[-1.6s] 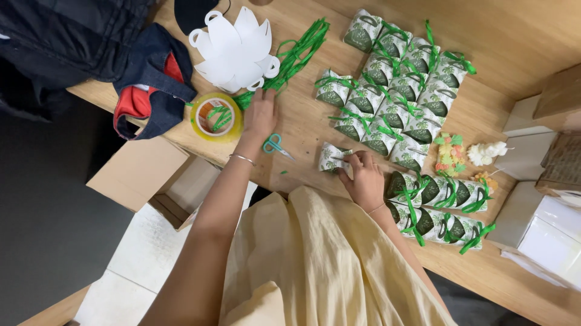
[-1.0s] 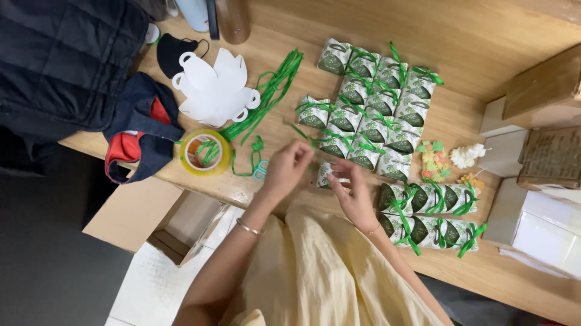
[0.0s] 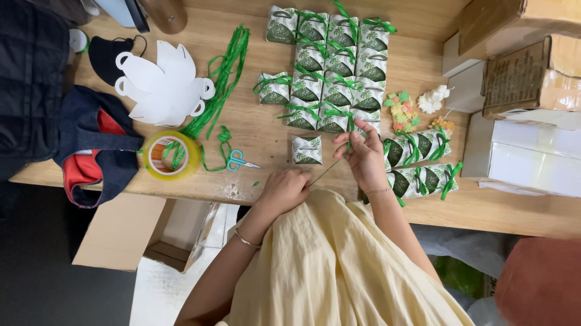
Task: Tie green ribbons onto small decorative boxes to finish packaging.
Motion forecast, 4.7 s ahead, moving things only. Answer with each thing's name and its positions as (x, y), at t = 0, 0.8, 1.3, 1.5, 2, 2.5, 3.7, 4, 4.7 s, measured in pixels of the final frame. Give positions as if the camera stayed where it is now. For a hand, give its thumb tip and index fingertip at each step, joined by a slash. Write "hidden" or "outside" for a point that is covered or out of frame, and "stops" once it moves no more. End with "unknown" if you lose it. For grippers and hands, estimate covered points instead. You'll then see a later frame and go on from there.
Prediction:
green ribbon strand: (336, 161) (323, 173) (320, 169) (322, 171) (315, 145) (318, 141) (312, 136) (312, 143) (303, 143)
left hand: (305, 189)/(303, 185) (306, 142)/(305, 141) (309, 153)/(309, 148) (308, 151)/(303, 148) (274, 121)/(275, 123) (304, 131)/(301, 117) (309, 138)/(300, 131) (312, 142)/(301, 135) (298, 134)/(296, 130)
right hand: (355, 133)/(355, 122) (318, 160)/(317, 162) (320, 155)/(315, 155) (319, 157)/(316, 155) (351, 152)/(343, 146) (341, 141)/(333, 136) (313, 147)/(315, 123) (316, 145)/(311, 135) (306, 147)/(308, 143)

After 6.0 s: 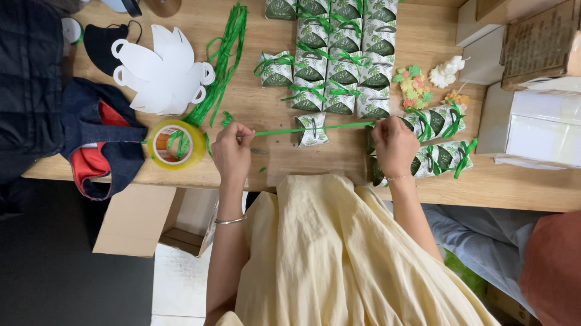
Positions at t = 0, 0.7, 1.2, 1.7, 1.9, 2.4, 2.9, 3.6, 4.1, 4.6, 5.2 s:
small green-and-white gift box: (311, 129) (311, 141) (313, 145) (316, 147) (315, 150) (318, 151) (317, 152) (318, 151) (317, 144) stops
green ribbon strand: (313, 128) (318, 142) (316, 145) (318, 139) (319, 134) (320, 142) (315, 145) (311, 151) (317, 140) (317, 144) (316, 138)
left hand: (253, 131)/(246, 134) (306, 133)/(311, 129) (303, 145)/(296, 154) (312, 136)/(315, 133) (317, 138)/(318, 134) (324, 142)/(322, 136) (322, 136)/(312, 133) (318, 138)/(316, 136) (315, 137)/(313, 138) (313, 140)/(315, 142) (302, 136)/(297, 133)
right hand: (376, 123)/(383, 127) (317, 149)/(320, 137) (337, 146)/(338, 148) (330, 136)/(326, 135) (329, 134)/(324, 131) (328, 137)/(325, 132) (324, 143)/(325, 132) (323, 139)/(325, 138) (333, 129)/(336, 127) (321, 145)/(325, 142) (335, 143)/(339, 142)

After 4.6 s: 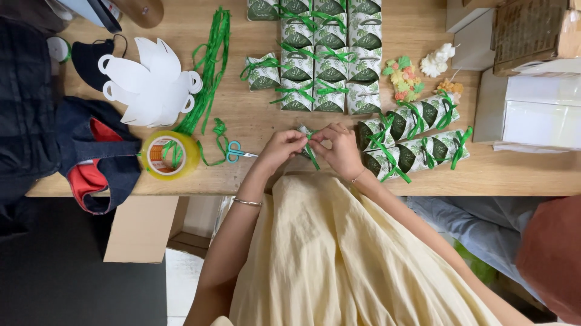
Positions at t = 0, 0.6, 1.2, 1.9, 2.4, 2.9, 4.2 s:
small green-and-white gift box: (307, 143) (308, 142) (312, 143) (257, 39) (260, 36) (260, 44) (260, 44)
green ribbon strand: (310, 143) (309, 138) (313, 139) (244, 39) (262, 21) (258, 33) (258, 33)
small green-and-white gift box: (262, 9) (262, 9) (262, 9) (262, 9) (262, 9) (266, 7) (311, 139)
left hand: (305, 140)/(307, 141) (293, 137)/(288, 134) (300, 143)/(296, 131) (248, 41)/(235, 35) (268, 26)/(257, 14) (262, 5)/outside (308, 145)/(304, 132)
right hand: (312, 144)/(316, 141) (327, 142)/(331, 140) (334, 140)/(336, 138) (335, 148)/(335, 145) (335, 145)/(335, 141) (335, 143)/(334, 138) (327, 150)/(326, 140)

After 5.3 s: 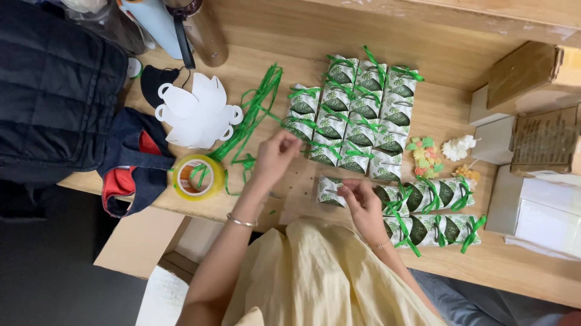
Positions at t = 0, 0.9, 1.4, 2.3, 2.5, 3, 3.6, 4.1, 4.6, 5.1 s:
small green-and-white gift box: (331, 191) (331, 191) (331, 191) (349, 194) (347, 195) (346, 194) (345, 193) (343, 194) stops
green ribbon strand: (290, 129) (353, 185) (356, 209) (344, 199) (348, 204) (347, 205) (348, 191) (357, 188) (364, 184) (359, 184)
left hand: (299, 142)/(297, 143) (333, 207)/(327, 202) (332, 203)/(324, 197) (342, 198)/(343, 190) (343, 191)/(340, 189) (343, 191)/(341, 197) (320, 158)/(324, 160) (340, 171)/(345, 164) (353, 174)/(358, 172) (360, 184)/(360, 180)
right hand: (345, 189)/(344, 183) (378, 167)/(373, 165) (375, 173)/(372, 175) (349, 198)/(347, 197) (351, 200)/(346, 195) (347, 205)/(347, 198) (368, 207)/(364, 201) (390, 200)/(377, 190) (387, 183)/(378, 184) (361, 189)/(358, 191)

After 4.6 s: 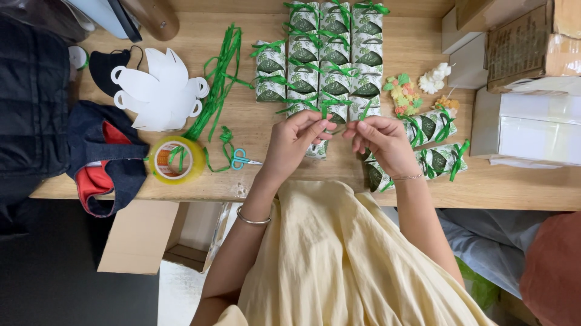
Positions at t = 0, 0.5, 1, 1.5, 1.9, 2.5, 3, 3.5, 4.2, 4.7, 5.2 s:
green ribbon strand: (338, 131) (333, 133) (327, 136) (318, 136) (325, 137) (315, 143) (310, 146) (314, 146) (314, 149) (320, 140) (320, 136)
left hand: (323, 122)/(328, 120) (334, 133)/(333, 129) (323, 139)/(315, 129) (309, 125)/(299, 119) (321, 133)/(309, 130) (239, 139)/(230, 143) (230, 148)/(221, 149) (309, 152)/(308, 137) (298, 146)/(300, 150) (310, 137)/(313, 133) (319, 141)/(315, 133)
right hand: (361, 126)/(352, 129) (336, 138)/(334, 141) (331, 148)/(325, 137) (332, 140)/(333, 123) (328, 139)/(328, 143) (388, 146)/(394, 153) (388, 137)/(395, 146) (317, 157)/(317, 138) (334, 147)/(331, 153) (332, 134)/(326, 132) (324, 137)/(322, 132)

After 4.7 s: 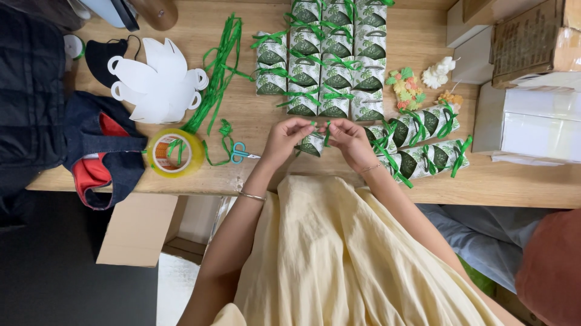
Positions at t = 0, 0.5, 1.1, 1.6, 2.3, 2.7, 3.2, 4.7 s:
small green-and-white gift box: (311, 143) (314, 147) (315, 148) (314, 146) (317, 143) (317, 148) (312, 139) (269, 73)
green ribbon strand: (320, 132) (321, 129) (323, 135) (314, 139) (325, 133) (318, 137) (314, 134) (269, 64)
left hand: (311, 129)/(313, 126) (320, 133)/(316, 126) (321, 135)/(319, 131) (317, 133)/(310, 129) (316, 132)/(314, 134) (318, 133)/(320, 136) (302, 126)/(297, 124) (261, 68)/(260, 57)
right hand: (333, 126)/(327, 125) (325, 130)/(323, 125) (322, 134)/(326, 128) (319, 136)/(322, 127) (336, 125)/(340, 123) (326, 135)/(325, 138) (339, 135)/(339, 137) (338, 148)/(337, 147)

